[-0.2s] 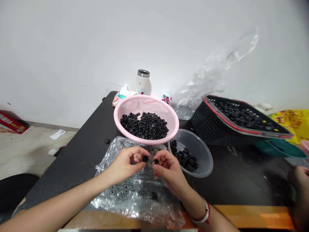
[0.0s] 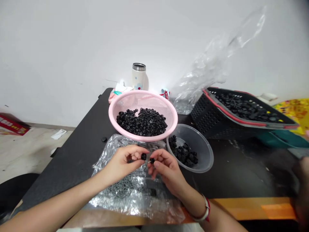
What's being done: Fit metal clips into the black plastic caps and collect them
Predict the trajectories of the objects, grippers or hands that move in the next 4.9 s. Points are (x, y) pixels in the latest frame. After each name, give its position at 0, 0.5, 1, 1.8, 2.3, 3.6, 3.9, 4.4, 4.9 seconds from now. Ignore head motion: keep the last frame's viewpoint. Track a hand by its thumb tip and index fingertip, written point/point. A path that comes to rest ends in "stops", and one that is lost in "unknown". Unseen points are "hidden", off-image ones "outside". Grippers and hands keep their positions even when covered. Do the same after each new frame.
black plastic cap: (152, 160) (151, 161) (150, 161) (150, 164) (149, 166) (150, 164) (150, 164) (150, 168) (150, 177)
round black plastic cap: (143, 157) (146, 161) (146, 161) (147, 161) (148, 163) (147, 164) (147, 162) (147, 167) (148, 177)
left hand: (144, 161)/(148, 153) (146, 165)/(146, 159) (146, 165)/(146, 159) (149, 164)/(150, 158) (150, 166)/(150, 159) (149, 168)/(149, 160) (149, 167)/(150, 160) (150, 168)/(151, 163) (145, 179)/(156, 166)
right hand: (154, 163)/(152, 159) (151, 162)/(150, 160) (150, 163)/(150, 160) (148, 169)/(151, 164) (152, 166)/(151, 166) (150, 168)/(154, 166) (151, 168)/(153, 163) (147, 174)/(145, 168) (151, 183)/(145, 178)

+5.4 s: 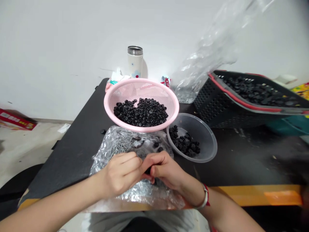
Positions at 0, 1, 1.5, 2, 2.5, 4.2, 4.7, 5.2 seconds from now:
left hand: (148, 172)/(154, 163) (138, 153)/(146, 148) (138, 155)/(145, 150) (137, 151)/(144, 145) (133, 141)/(139, 144) (133, 148)/(134, 154) (137, 154)/(134, 155) (139, 147)/(137, 153)
right hand: (151, 172)/(141, 173) (157, 150)/(151, 147) (165, 152)/(150, 147) (218, 113)/(211, 101) (188, 149)/(179, 142) (152, 158)/(150, 160) (154, 155)/(149, 151) (154, 156)/(150, 151)

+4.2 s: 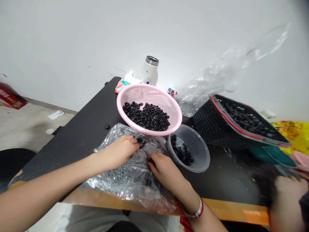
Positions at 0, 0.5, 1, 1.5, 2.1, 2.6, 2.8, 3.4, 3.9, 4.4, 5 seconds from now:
black plastic cap: hidden hidden (149, 156) (150, 159) (152, 158) (152, 159) (151, 160) (152, 161) (151, 162) (151, 160) (151, 158)
small metal clip: hidden hidden hidden hidden (143, 162) (147, 157) (148, 159) (149, 161) (149, 162) (152, 157) hidden
left hand: (134, 148)/(134, 154) (136, 155)/(133, 155) (141, 148)/(138, 153) (147, 153)/(147, 146) (147, 156)/(147, 149) (147, 155)/(145, 156) (148, 158)/(147, 160) (147, 159)/(149, 162) (145, 161)/(157, 159) (143, 161)/(153, 160) (144, 157)/(154, 154)
right hand: (151, 161)/(148, 162) (152, 159)/(148, 154) (152, 159)/(148, 154) (145, 162)/(146, 158) (145, 162)/(152, 158) (150, 164)/(152, 157) (150, 166)/(150, 158) (150, 165)/(151, 158) (151, 166)/(151, 156) (153, 160)/(151, 156) (157, 156)/(148, 160)

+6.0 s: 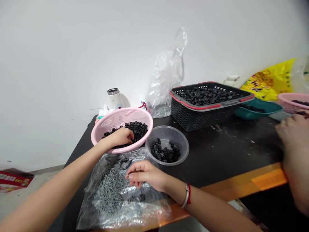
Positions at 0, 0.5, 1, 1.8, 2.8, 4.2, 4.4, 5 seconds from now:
round black plastic cap: hidden (125, 143) (120, 166) (127, 171) stops
left hand: (131, 142)/(134, 142) (125, 145)/(127, 142) (122, 170)/(126, 163) (127, 173)/(128, 169) (127, 174)/(129, 167) (128, 175)/(131, 170) (127, 175)/(130, 169) (127, 174)/(130, 167)
right hand: (127, 178)/(127, 179) (128, 173)/(128, 171) (127, 171)/(128, 166) (127, 169)/(130, 166) (126, 173)/(132, 169) (125, 177)/(132, 171) (124, 176)/(132, 171) (125, 174)/(132, 170)

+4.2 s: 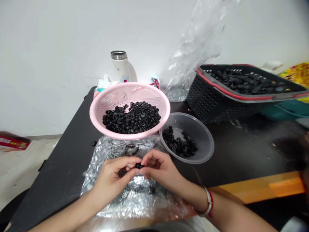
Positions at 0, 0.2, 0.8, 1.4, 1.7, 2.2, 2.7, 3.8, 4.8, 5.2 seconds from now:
black plastic cap: (141, 166) (141, 166) (141, 165) (145, 164) (145, 164) (141, 167) (140, 168) (140, 168) (141, 175) (140, 180)
round black plastic cap: (138, 166) (138, 165) (138, 164) (132, 157) (133, 159) (136, 164) (138, 166) (137, 166) (139, 175) (138, 181)
left hand: (138, 167)/(141, 162) (137, 167)/(141, 161) (137, 166)/(141, 159) (133, 160)/(135, 152) (135, 163)/(135, 153) (137, 168)/(139, 160) (137, 169)/(140, 163) (138, 168)/(142, 162) (137, 177)/(146, 164) (137, 182)/(146, 169)
right hand: (137, 175)/(144, 165) (137, 174)/(144, 165) (139, 172)/(144, 164) (144, 168)/(148, 162) (143, 167)/(147, 162) (139, 172)/(144, 165) (139, 173)/(143, 166) (141, 172)/(142, 170) (138, 180)/(135, 177) (140, 184)/(134, 183)

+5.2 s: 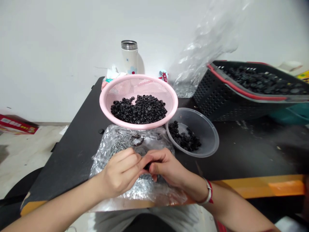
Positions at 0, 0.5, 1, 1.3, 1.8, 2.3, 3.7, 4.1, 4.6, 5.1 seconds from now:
black plastic cap: hidden hidden hidden hidden hidden hidden hidden hidden (177, 134) (145, 154)
left hand: (144, 168)/(153, 157) (145, 163)/(153, 154) (147, 171)/(153, 157) (150, 173)/(152, 161) (146, 170)/(152, 159) (146, 171)/(151, 159) (135, 154)/(138, 153) (134, 154)/(135, 157) (135, 153)/(135, 156) (136, 150)/(137, 152)
right hand: (148, 169)/(141, 169) (148, 161)/(141, 163) (148, 170)/(141, 169) (146, 171)/(142, 170) (151, 172)/(142, 170) (149, 169)/(140, 172) (178, 135)/(170, 130) (179, 134)/(175, 134) (177, 136)/(179, 133) (145, 159)/(142, 152)

